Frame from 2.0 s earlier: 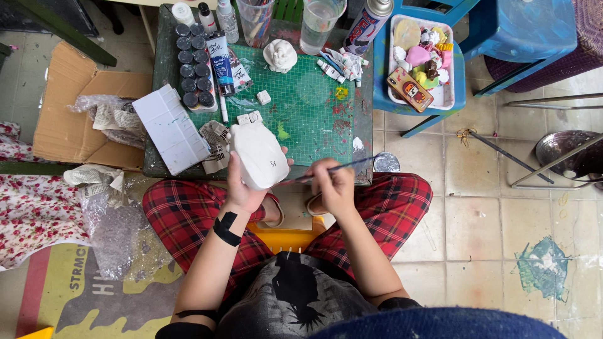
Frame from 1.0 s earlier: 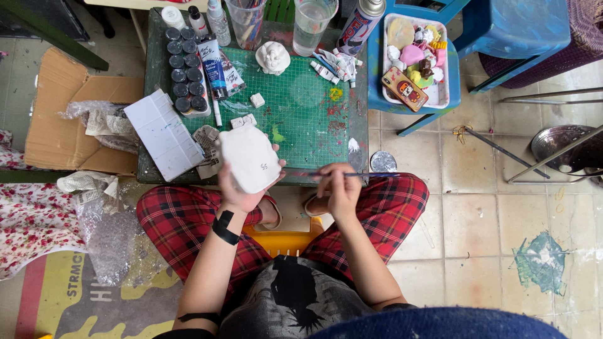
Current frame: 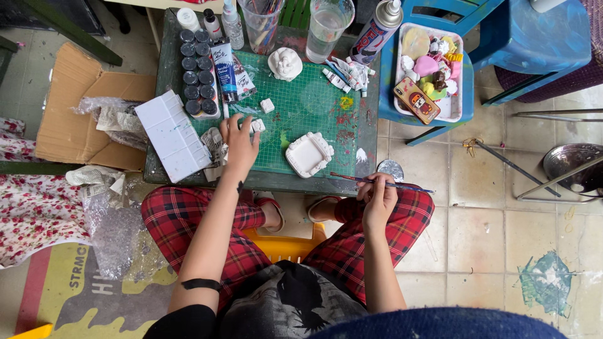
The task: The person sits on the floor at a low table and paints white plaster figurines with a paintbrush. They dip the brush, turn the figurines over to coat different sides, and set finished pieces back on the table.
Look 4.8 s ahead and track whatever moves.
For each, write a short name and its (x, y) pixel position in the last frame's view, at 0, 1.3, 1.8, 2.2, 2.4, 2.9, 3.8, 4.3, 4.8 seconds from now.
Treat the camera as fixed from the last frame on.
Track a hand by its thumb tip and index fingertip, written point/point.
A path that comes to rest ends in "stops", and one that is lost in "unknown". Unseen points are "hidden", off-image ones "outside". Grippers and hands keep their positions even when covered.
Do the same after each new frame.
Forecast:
blue-handled paintbrush: (381, 183) (361, 194) (354, 191) (354, 200) (393, 185) (394, 191) (370, 183) (347, 178) (356, 184)
small white plaster tile: (257, 125) (294, 178) (289, 173) (294, 165) (306, 156) (315, 155) stops
small white plaster tile: (247, 129) (247, 129) (247, 129) (247, 129) (247, 129) (247, 129) (252, 131) (286, 171) (296, 174)
left hand: (264, 126)/(254, 107) (297, 187)/(296, 166) (285, 178)/(292, 159) (294, 171)/(293, 152) (308, 161)/(304, 148) (319, 159)/(310, 152) (257, 132)/(249, 120) (285, 175)/(287, 158) (294, 182)/(295, 162)
right hand: (383, 177)/(372, 178) (349, 188)/(343, 186) (346, 187)/(342, 184) (347, 190)/(343, 189) (388, 178)/(381, 178) (391, 185)/(384, 185) (364, 177)/(358, 178) (341, 174)/(336, 174) (346, 178)/(339, 179)

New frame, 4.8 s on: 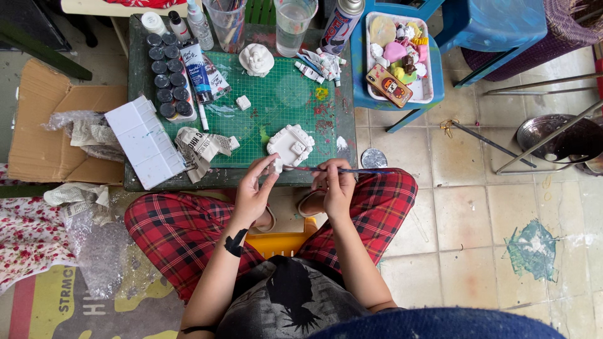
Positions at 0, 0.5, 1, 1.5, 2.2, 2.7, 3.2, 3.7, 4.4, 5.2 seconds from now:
blue-handled paintbrush: (339, 170) (338, 167) (346, 169) (347, 178) (405, 196) (399, 194) (400, 195) (340, 167) (343, 181) (332, 177)
small white plaster tile: (277, 165) (274, 162) (280, 164) (283, 166) (287, 138) stops
small white plaster tile: (243, 103) (243, 103) (243, 103) (243, 103) (243, 103) (243, 103) (243, 103) (275, 173) (270, 169) (262, 165)
left hand: (278, 176)/(277, 155) (275, 172)/(275, 153) (276, 173)/(277, 155) (281, 175)/(282, 156) (280, 147)/(287, 136) (266, 138)/(273, 121) (250, 106)/(245, 88) (276, 182)/(274, 163) (272, 180)/(266, 159) (267, 173)/(260, 154)
right hand: (329, 166)/(322, 167) (335, 163)/(328, 166) (336, 166)/(331, 168) (346, 170)/(339, 171) (404, 188)/(396, 184) (394, 186)/(387, 184) (392, 187)/(386, 184) (332, 164)/(324, 166) (334, 178)/(326, 176) (329, 173)/(321, 173)

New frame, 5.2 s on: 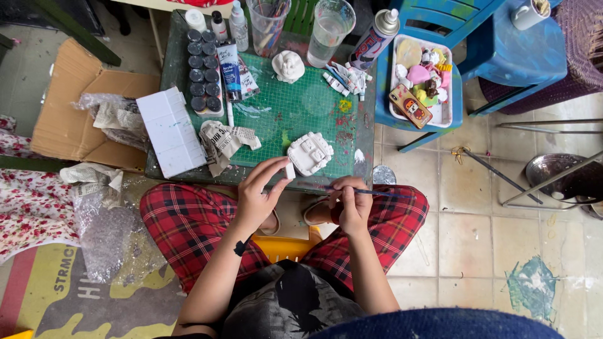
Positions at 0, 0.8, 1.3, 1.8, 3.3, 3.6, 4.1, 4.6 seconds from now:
blue-handled paintbrush: (351, 190) (350, 193) (364, 196) (374, 193) (392, 206) (365, 190) (363, 186) (352, 188)
small white plaster tile: (289, 170) (286, 168) (289, 171) (301, 178) (307, 163) stops
small white plaster tile: (254, 142) (254, 142) (254, 142) (254, 142) (250, 145) (272, 140) (286, 159) (291, 164)
crumpled newspaper scrap: (223, 145) (223, 145) (223, 145) (223, 145) (223, 145) (230, 154) (295, 209) (295, 209)
left hand: (289, 179)/(286, 160) (275, 172)/(284, 155) (289, 182)/(283, 155) (296, 184)/(291, 170) (257, 149)/(251, 135) (279, 148)/(274, 131) (290, 172)/(285, 148) (295, 176)/(290, 153)
right hand: (348, 187)/(340, 185) (345, 187)/(340, 183) (357, 188)/(349, 187) (364, 186)/(354, 185) (392, 200)/(379, 200) (365, 185)/(357, 183) (351, 179)/(340, 177) (348, 182)/(337, 180)

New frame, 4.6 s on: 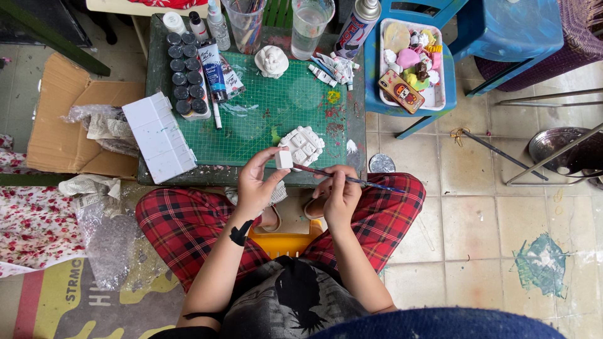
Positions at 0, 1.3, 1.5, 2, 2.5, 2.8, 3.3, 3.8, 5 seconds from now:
blue-handled paintbrush: (347, 178) (371, 166) (365, 170) (356, 188) (346, 218) (349, 215) (396, 154) (386, 168) (361, 159)
small white plaster tile: (285, 159) (296, 170) (283, 169) (275, 167) (280, 164) (278, 166) (270, 157) (284, 150) hidden
left hand: (288, 170)/(281, 148) (286, 180)/(292, 169) (282, 171)/(279, 160) (272, 179)/(278, 154) (283, 178)/(283, 154) (283, 179)/(281, 154) (274, 169)/(270, 146) (283, 160)/(275, 150) (303, 170)/(289, 132)
right hand: (342, 172)/(331, 172) (361, 161)/(351, 162) (353, 160)/(349, 159) (348, 183)/(343, 180) (328, 206)/(324, 201) (331, 200)/(325, 195) (398, 148)/(386, 149) (396, 161)/(387, 163) (354, 152)/(352, 152)

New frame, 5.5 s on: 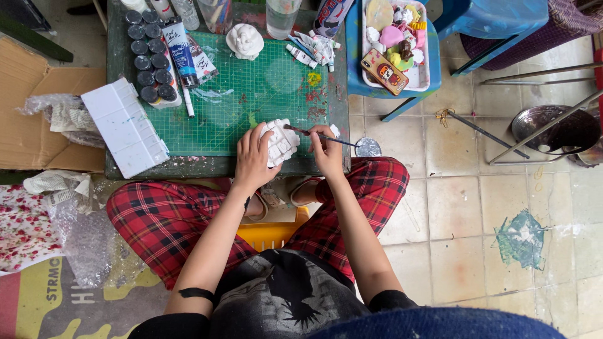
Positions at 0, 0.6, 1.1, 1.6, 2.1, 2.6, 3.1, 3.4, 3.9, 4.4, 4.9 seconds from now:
white plaster tray: (280, 141) (278, 141) (269, 118) (278, 120) stops
blue-handled paintbrush: (321, 137) (326, 137) (360, 141) (352, 138) (333, 139) (293, 125) (334, 87) (331, 58) (395, 127) (347, 129) (254, 122)
round white plaster figurine: (245, 41) (245, 41) (245, 41) (245, 41) (245, 41) (245, 41) (245, 41) (245, 41) (245, 41) (243, 45) (216, 114)
left hand: (280, 162)/(271, 129) (281, 160)/(270, 125) (298, 131)/(257, 102) (245, 137)/(219, 112) (259, 146)/(261, 137) (249, 150)/(242, 131) (223, 129)/(216, 115) (233, 128)/(222, 113) (271, 69)/(251, 8) (259, 62)/(235, 25) (233, 132)/(203, 108)
right hand: (310, 131)/(309, 130) (315, 135)/(315, 134) (354, 134)/(350, 135) (356, 128)/(349, 130) (338, 132)/(333, 133) (302, 120)/(294, 119) (354, 87)/(341, 85) (347, 65)/(344, 64) (407, 139)/(405, 134) (355, 146)/(348, 140) (253, 157)/(251, 128)

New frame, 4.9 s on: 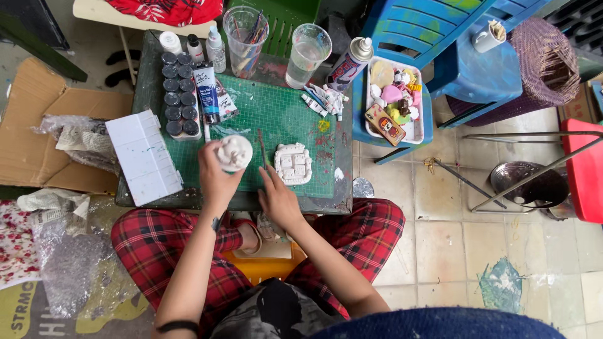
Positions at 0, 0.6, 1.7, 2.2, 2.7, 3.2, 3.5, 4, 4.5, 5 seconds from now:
blue-handled paintbrush: (267, 162) (251, 154) stops
round white plaster figurine: (234, 153) (228, 173) (249, 184) (231, 169) (227, 167) stops
dark sandpaper disc: (339, 175) (339, 175) (344, 177) (342, 178) (292, 185) (280, 189) (287, 216) (280, 219) (280, 213) (280, 195)
left hand: (244, 167)/(220, 144) (239, 178)/(212, 163) (264, 192)/(234, 166) (251, 173)/(222, 152) (243, 179)/(218, 147) (260, 197)/(253, 179) (265, 210)/(265, 196) (268, 211)/(268, 199) (268, 199)/(263, 201) (242, 186)/(203, 161)
right hand: (259, 192)/(260, 165) (349, 211)/(350, 201) (346, 170)/(350, 169) (356, 189)/(364, 186) (305, 197)/(311, 192) (282, 204)/(283, 191) (307, 193)/(288, 192) (277, 202)/(274, 196) (272, 203)/(272, 196) (275, 187)/(276, 180)

